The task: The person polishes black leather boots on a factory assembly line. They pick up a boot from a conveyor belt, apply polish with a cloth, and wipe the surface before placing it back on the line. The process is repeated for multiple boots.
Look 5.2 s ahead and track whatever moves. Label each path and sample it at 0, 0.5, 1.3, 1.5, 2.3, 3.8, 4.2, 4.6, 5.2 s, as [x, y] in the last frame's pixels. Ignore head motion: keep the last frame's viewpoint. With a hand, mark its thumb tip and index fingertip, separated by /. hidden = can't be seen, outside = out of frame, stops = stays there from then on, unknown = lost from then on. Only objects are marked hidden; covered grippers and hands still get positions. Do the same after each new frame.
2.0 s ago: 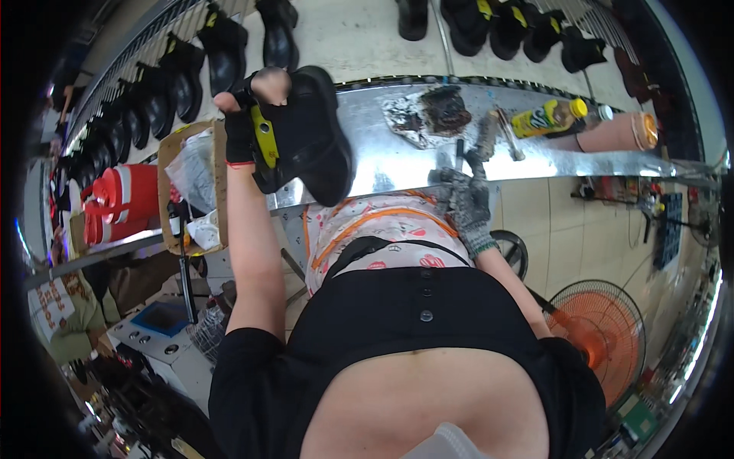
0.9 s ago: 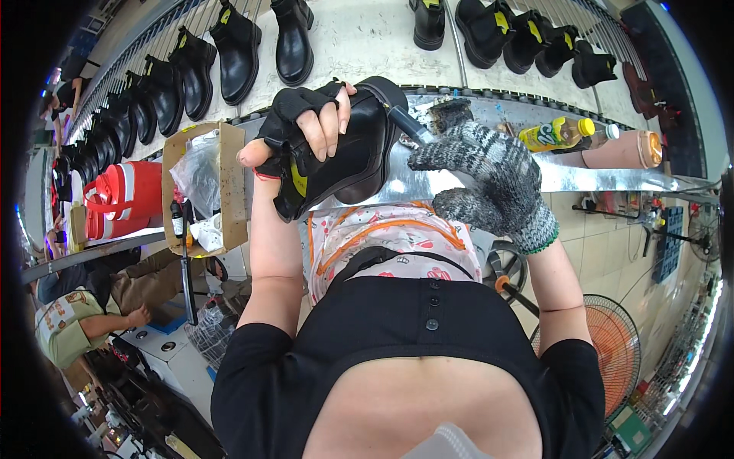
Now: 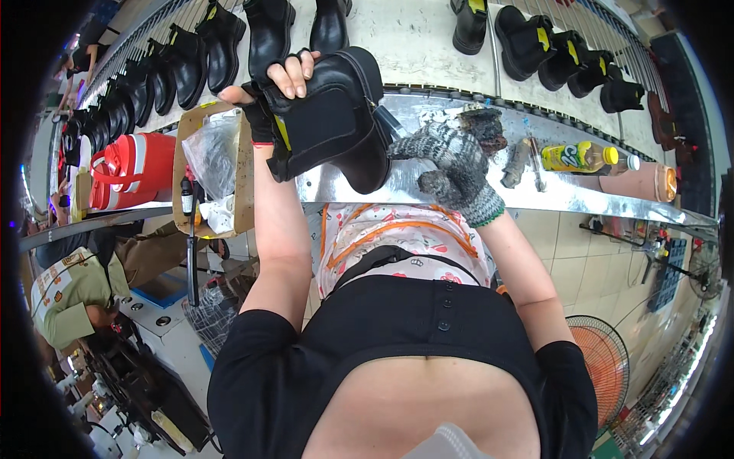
black leather ankle boot: [330, 119] [319, 117] [318, 112] [321, 113] [340, 116] [379, 156] [381, 158] [386, 157] [392, 151]
small polish brush with dark tip: [392, 126] [386, 140] [409, 162] [414, 165] [446, 147] [421, 168] [434, 182] [442, 199] [459, 211]
left hand: [214, 100]/[286, 99] [209, 84]/[266, 81] [208, 81]/[257, 73] [215, 73]/[264, 70] [287, 86]/[257, 83] [354, 196]/[323, 169] [359, 210]/[341, 178] [375, 207]/[353, 176] [376, 184]/[371, 164]
right hand: [408, 180]/[395, 150] [405, 165]/[392, 155] [418, 166]/[405, 163] [426, 157]/[409, 164] [447, 147]/[461, 129] [435, 175]/[420, 171] [443, 181]/[433, 176] [458, 218]/[450, 208] [469, 258]/[460, 231]

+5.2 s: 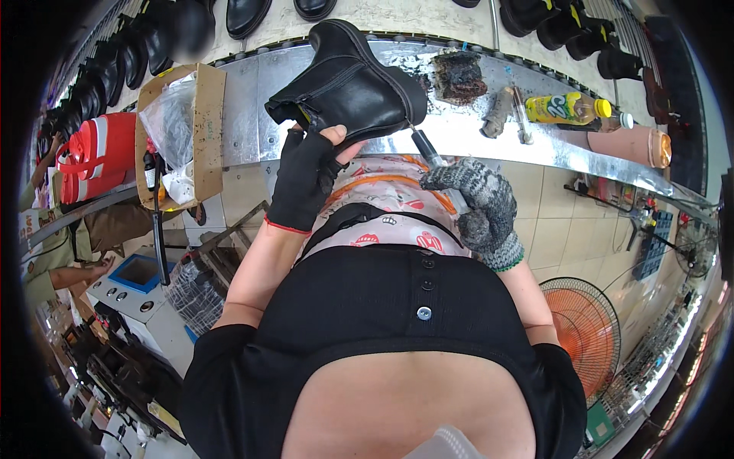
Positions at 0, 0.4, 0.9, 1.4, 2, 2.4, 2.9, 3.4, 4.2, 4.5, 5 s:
black leather ankle boot: [350, 90] [335, 104] [333, 107] [312, 39] outside outside stops
small polish brush with dark tip: [434, 158] [488, 141] [469, 129] [464, 129] [473, 132] [469, 131] [470, 123] [471, 132] stops
left hand: [337, 132]/[333, 112] [319, 146]/[324, 130] [326, 161]/[323, 144] [323, 88]/[325, 83] outside [375, 106]/[365, 76] [353, 78]/[340, 65] [318, 60]/[318, 59] [224, 39]/[196, 46] [229, 42]/[197, 50] [231, 43]/[204, 52]
right hand: [446, 212]/[435, 181] [502, 150]/[497, 131] [458, 145]/[474, 123] [447, 144]/[463, 121] [456, 142]/[469, 117] [454, 141]/[463, 127] [457, 139]/[463, 120] [455, 139]/[462, 123] stops

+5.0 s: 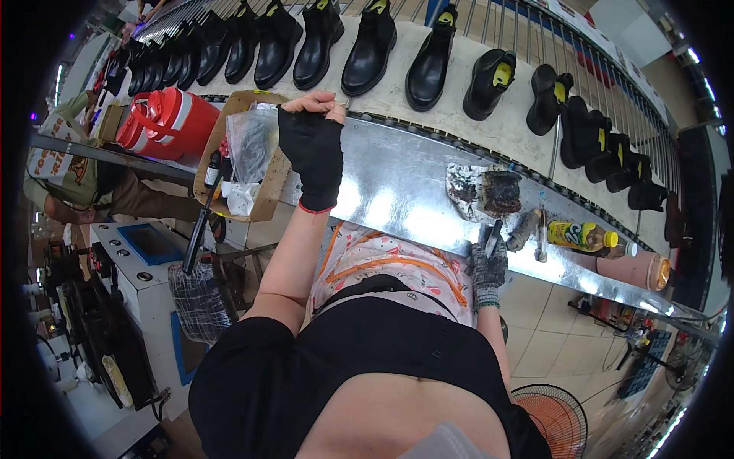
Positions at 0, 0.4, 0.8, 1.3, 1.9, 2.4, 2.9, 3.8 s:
left hand: [340, 109]/[318, 106] [340, 113]/[319, 108] [347, 113]/[325, 109] [342, 112]/[320, 108] [342, 116]/[320, 114] [334, 116]/[309, 115] [334, 116]/[301, 116] [327, 109]/[305, 110]

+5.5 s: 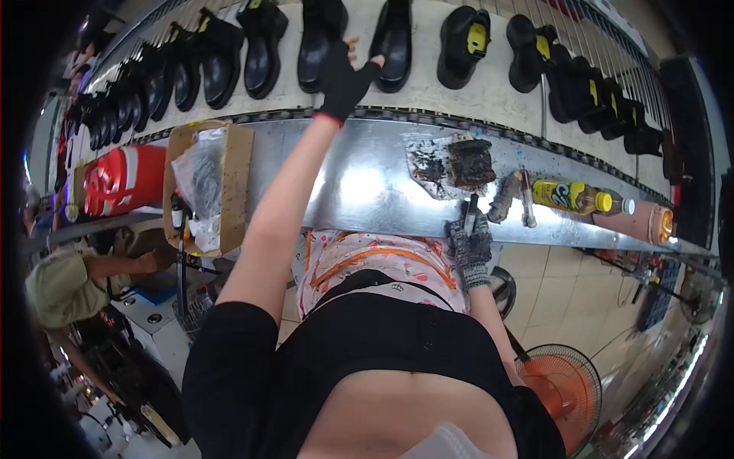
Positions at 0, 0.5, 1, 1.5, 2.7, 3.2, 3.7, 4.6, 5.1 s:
black leather ankle boot: [392, 44] [398, 64] [344, 95] [334, 154] [329, 171] [329, 171] [325, 179] [345, 182] [349, 191]
small polish brush with dark tip: [470, 215] [467, 222] [467, 211] [468, 209] [488, 221] [487, 215] [484, 215] [494, 192] [431, 173]
left hand: [380, 65]/[356, 44] [416, 48]/[382, 24] [350, 107]/[345, 82] [346, 180]/[310, 153] [401, 140]/[376, 83] [277, 77]/[290, 68] [334, 66]/[357, 109] [273, 120]/[322, 175] [271, 126]/[328, 176]
right hand: [453, 223]/[470, 206] [452, 227]/[467, 210] [450, 222]/[467, 206] [452, 222]/[471, 206] [476, 231]/[497, 214] [480, 231]/[492, 205] [486, 226]/[499, 207] [492, 229]/[492, 213] [432, 253]/[435, 205]

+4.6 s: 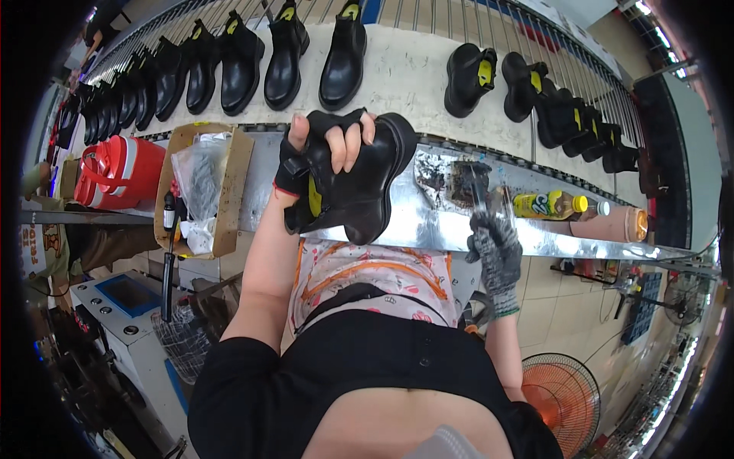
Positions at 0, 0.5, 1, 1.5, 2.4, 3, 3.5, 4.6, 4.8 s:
black leather ankle boot: [353, 174] [357, 183] [361, 187] [357, 183] [314, 164] [312, 164] [315, 156] [346, 193] [356, 201]
small polish brush with dark tip: [479, 197] [430, 169] [421, 166] [418, 168] [363, 182] [382, 204] [401, 220] [423, 201] [421, 204]
left hand: [293, 112]/[330, 170] [292, 116]/[335, 171] [288, 116]/[333, 174] [279, 110]/[325, 167] [226, 111]/[265, 140] [221, 111]/[259, 131] [231, 95]/[269, 107] [312, 193]/[271, 174] [327, 225]/[296, 192]
right hand: [480, 231]/[479, 217] [432, 243]/[433, 197] [425, 242]/[427, 196] [416, 239]/[418, 195] [373, 219]/[364, 203] [400, 229]/[390, 219] [413, 227]/[401, 226] [426, 211]/[420, 199] [425, 208]/[415, 204]

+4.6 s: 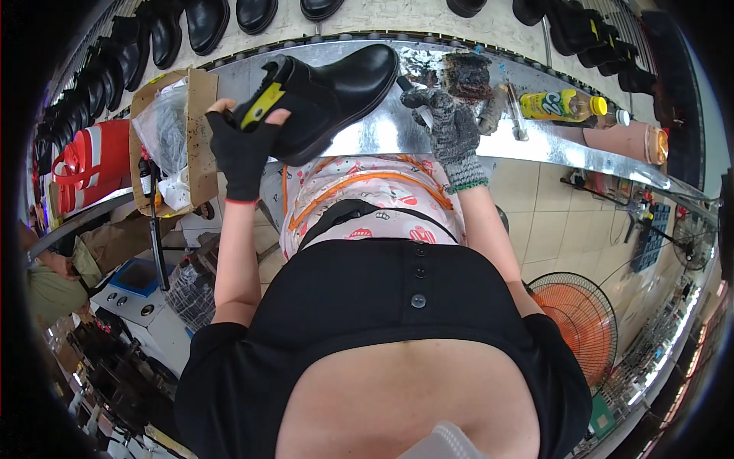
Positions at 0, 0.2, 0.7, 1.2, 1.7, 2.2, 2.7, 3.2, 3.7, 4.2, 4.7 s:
black leather ankle boot: [319, 101] [332, 108] [354, 113] [369, 102] [367, 91] outside outside stops
small polish brush with dark tip: [415, 101] [411, 104] [419, 134] [445, 158] [469, 178] [473, 135] [461, 126] [456, 130] [454, 128] [463, 129] [465, 131]
left hand: [283, 111]/[234, 102] [304, 141]/[266, 115] [344, 161]/[338, 134] [348, 132]/[352, 124] [328, 109]/[346, 105] outside outside [418, 16]/[418, 19] [434, 48]/[438, 29] [357, 41]/[354, 3] outside
right hand: [419, 113]/[411, 100] [416, 107]/[405, 105] [432, 146]/[419, 138] [458, 198]/[445, 176] [504, 199]/[481, 159] [453, 144]/[462, 131] [444, 133]/[450, 122] [440, 135]/[445, 124] [440, 134]/[445, 125] [443, 134]/[450, 122] [445, 138]/[454, 127]

